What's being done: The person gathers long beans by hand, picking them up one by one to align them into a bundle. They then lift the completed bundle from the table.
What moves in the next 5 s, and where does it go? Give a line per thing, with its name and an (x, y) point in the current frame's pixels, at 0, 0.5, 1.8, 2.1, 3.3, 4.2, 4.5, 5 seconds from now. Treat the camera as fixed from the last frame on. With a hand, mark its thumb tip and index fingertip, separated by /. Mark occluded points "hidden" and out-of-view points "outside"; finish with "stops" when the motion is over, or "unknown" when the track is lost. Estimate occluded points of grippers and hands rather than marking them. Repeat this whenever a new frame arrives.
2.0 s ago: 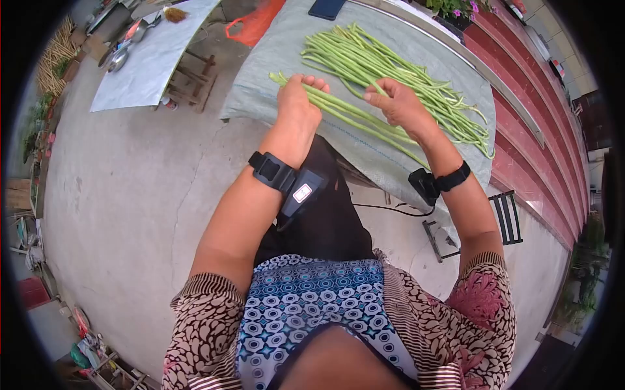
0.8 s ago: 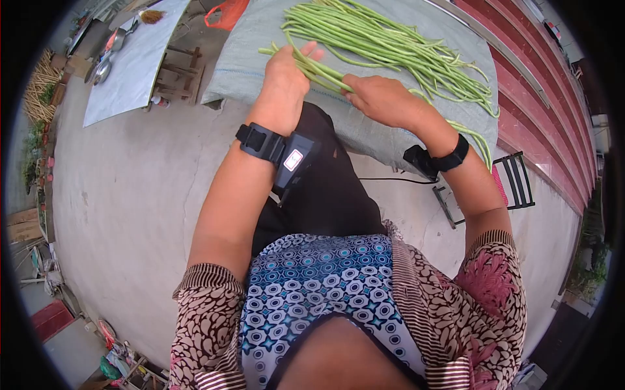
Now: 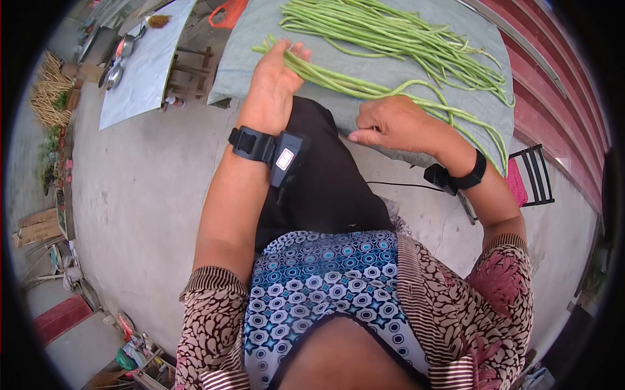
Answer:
right hand: (359, 135)/(372, 130) (363, 58)/(364, 53) (354, 41)/(356, 35) (356, 41)/(357, 35) (449, 23)/(462, 22) (368, 45)/(370, 35) (358, 58)/(354, 52) (362, 73)/(364, 64)

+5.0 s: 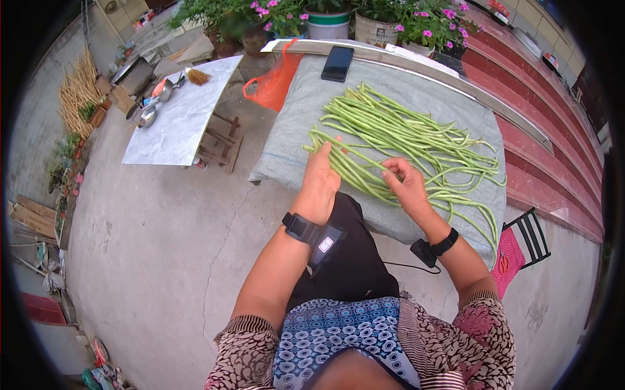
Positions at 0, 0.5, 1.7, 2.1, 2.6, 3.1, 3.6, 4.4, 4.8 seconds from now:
bundle of long green beans: (376, 187) (379, 191) (382, 188) (380, 188) (379, 187) (382, 189) (381, 191) (398, 178) (422, 158)
left hand: (324, 141)/(331, 138) (333, 139)/(336, 141) (327, 146)/(330, 147) (329, 144)/(333, 145) (333, 141)/(338, 140) (330, 143)/(332, 146) (329, 143)/(330, 145) (328, 131)/(333, 133) (372, 109)/(382, 109)
right hand: (384, 176)/(386, 168) (382, 184)/(381, 178) (401, 142)/(401, 134) (392, 152)/(390, 141) (396, 187)/(390, 178) (406, 158)/(407, 153) (396, 141)/(398, 133) (374, 204)/(371, 197) (473, 174)/(450, 156)

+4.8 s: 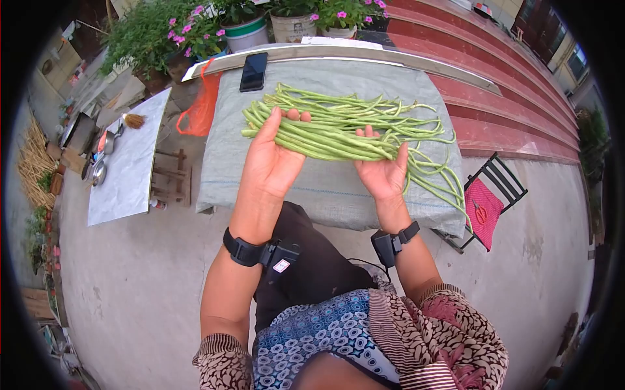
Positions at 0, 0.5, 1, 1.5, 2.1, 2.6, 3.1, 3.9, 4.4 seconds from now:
bundle of long green beans: (342, 144) (347, 116) (331, 131) (332, 135) hidden hidden hidden hidden hidden
bundle of long green beans: hidden hidden hidden hidden hidden hidden hidden (370, 147) (361, 158)
left hand: (271, 113)/(282, 109) (256, 112)/(266, 109) (272, 125)/(272, 133) (266, 143)/(246, 149) (267, 136)/(261, 137) (256, 138)/(253, 139) (252, 145)/(250, 144) (281, 119)/(287, 113) (267, 58)/(266, 62)
right hand: (407, 142)/(379, 131) (450, 100)/(433, 91) (420, 141)/(414, 145) (319, 172)/(313, 156) (328, 164)/(330, 156) (401, 144)/(406, 141) (441, 145)/(445, 137) (417, 188)/(418, 180) (425, 195)/(425, 190)

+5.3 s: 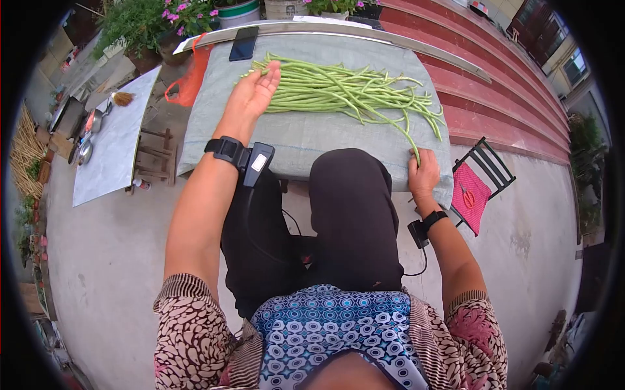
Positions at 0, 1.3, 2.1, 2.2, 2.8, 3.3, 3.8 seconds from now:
bundle of long green beans: (347, 95) (330, 131) (329, 133) (330, 133) (317, 123) (325, 125) (325, 134)
left hand: (261, 69)/(266, 66) (259, 108)/(264, 109) (260, 103)/(262, 105) (261, 102)/(263, 104) (253, 98)/(262, 95) (244, 96)/(249, 96) (247, 106)/(252, 107)
right hand: (415, 159)/(415, 152) (370, 101)/(372, 98) (345, 104)/(340, 90) (340, 113)/(335, 102) (340, 113)/(338, 108) (392, 68)/(399, 74) (347, 112)/(343, 102)

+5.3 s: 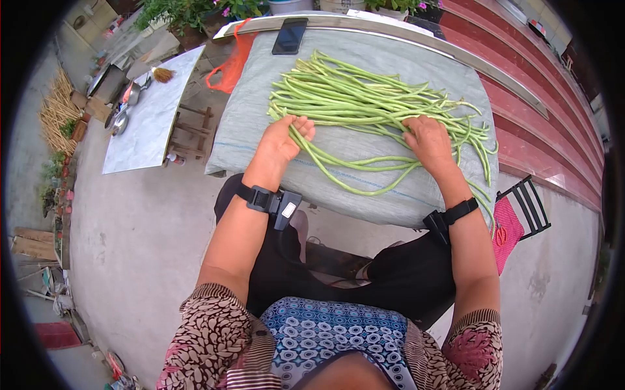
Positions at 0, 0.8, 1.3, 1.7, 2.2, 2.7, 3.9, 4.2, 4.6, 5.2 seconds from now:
bundle of long green beans: (366, 167) (363, 164) (375, 161) (373, 161) (369, 156) (371, 166) (375, 153) (368, 158) stops
left hand: (291, 116)/(297, 116) (278, 117)/(292, 114) (289, 112)/(294, 113) (295, 122)/(300, 122) (289, 121)/(301, 117) (298, 121)/(305, 119) (291, 129)/(296, 125) (292, 132)/(294, 127) (288, 128)/(294, 123) (285, 126)/(291, 124)
right hand: (409, 136)/(408, 124) (394, 171)/(395, 171) (449, 129)/(452, 125) (398, 128)/(395, 115) (381, 153)/(380, 141) (414, 189)/(414, 175) (461, 171)/(459, 147) (409, 150)/(400, 131) (390, 147)/(383, 135) (427, 179)/(424, 167)

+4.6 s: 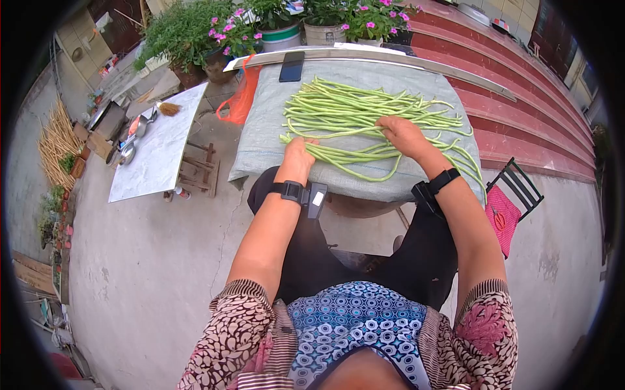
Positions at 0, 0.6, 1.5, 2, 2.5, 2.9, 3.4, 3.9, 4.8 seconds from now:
bundle of long green beans: (363, 155) (367, 152) (373, 162) (374, 161) (362, 157) (361, 156) (370, 156) (365, 161) (360, 168)
right hand: (385, 132)/(378, 125) (418, 148)/(413, 141) (396, 142)/(393, 127) (388, 132)/(388, 123) (405, 163)/(397, 154) (420, 155)/(418, 149) (482, 130)/(482, 124) (389, 137)/(377, 123) (361, 135)/(355, 125)

